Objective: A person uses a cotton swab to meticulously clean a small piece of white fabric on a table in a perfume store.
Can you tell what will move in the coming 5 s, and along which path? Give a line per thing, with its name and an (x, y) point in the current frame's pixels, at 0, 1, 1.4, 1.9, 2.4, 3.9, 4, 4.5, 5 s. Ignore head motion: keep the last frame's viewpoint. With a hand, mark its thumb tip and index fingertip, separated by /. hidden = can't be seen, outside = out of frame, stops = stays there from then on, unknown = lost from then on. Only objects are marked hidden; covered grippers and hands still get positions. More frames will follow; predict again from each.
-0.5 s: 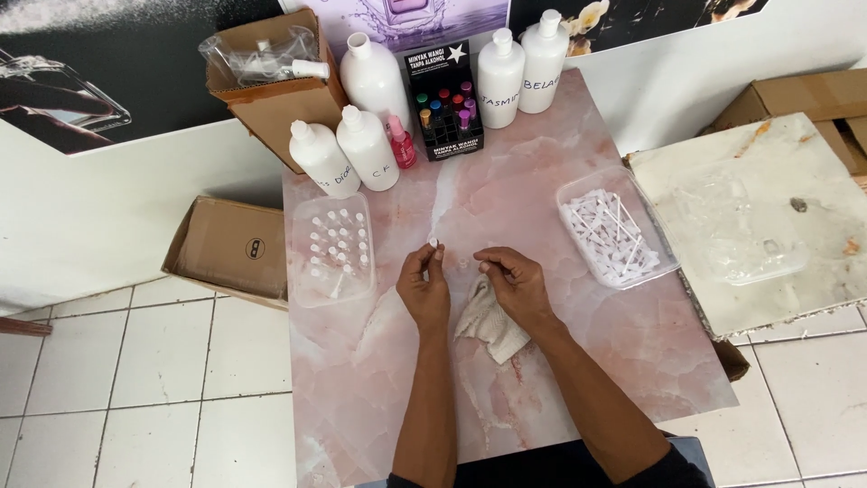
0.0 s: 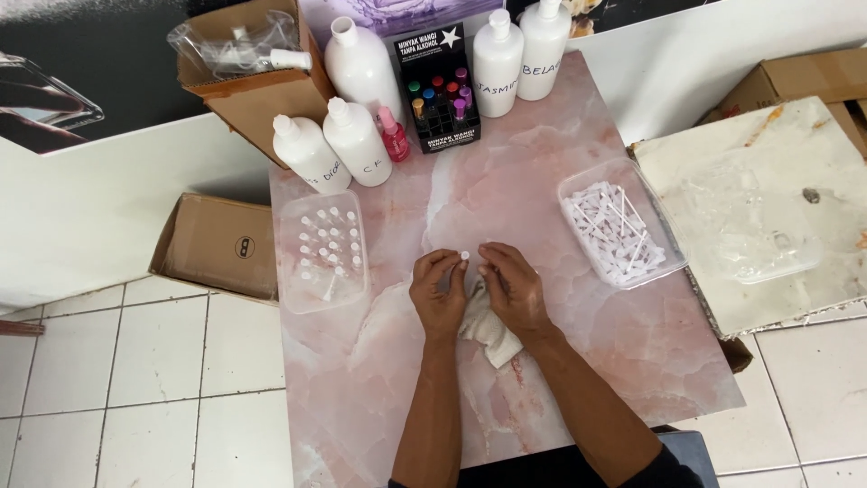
white cap with thin swab-like stem: (465, 255) (480, 246) (472, 253) (473, 255) (516, 264) stops
left hand: (462, 259)/(463, 256) (474, 268)/(445, 237) (472, 266)/(449, 237) stops
right hand: (482, 266)/(479, 251) (481, 247)/(480, 238) (473, 253)/(469, 244) (473, 254)/(470, 245) (468, 257)/(459, 252) (464, 261)/(457, 259) stops

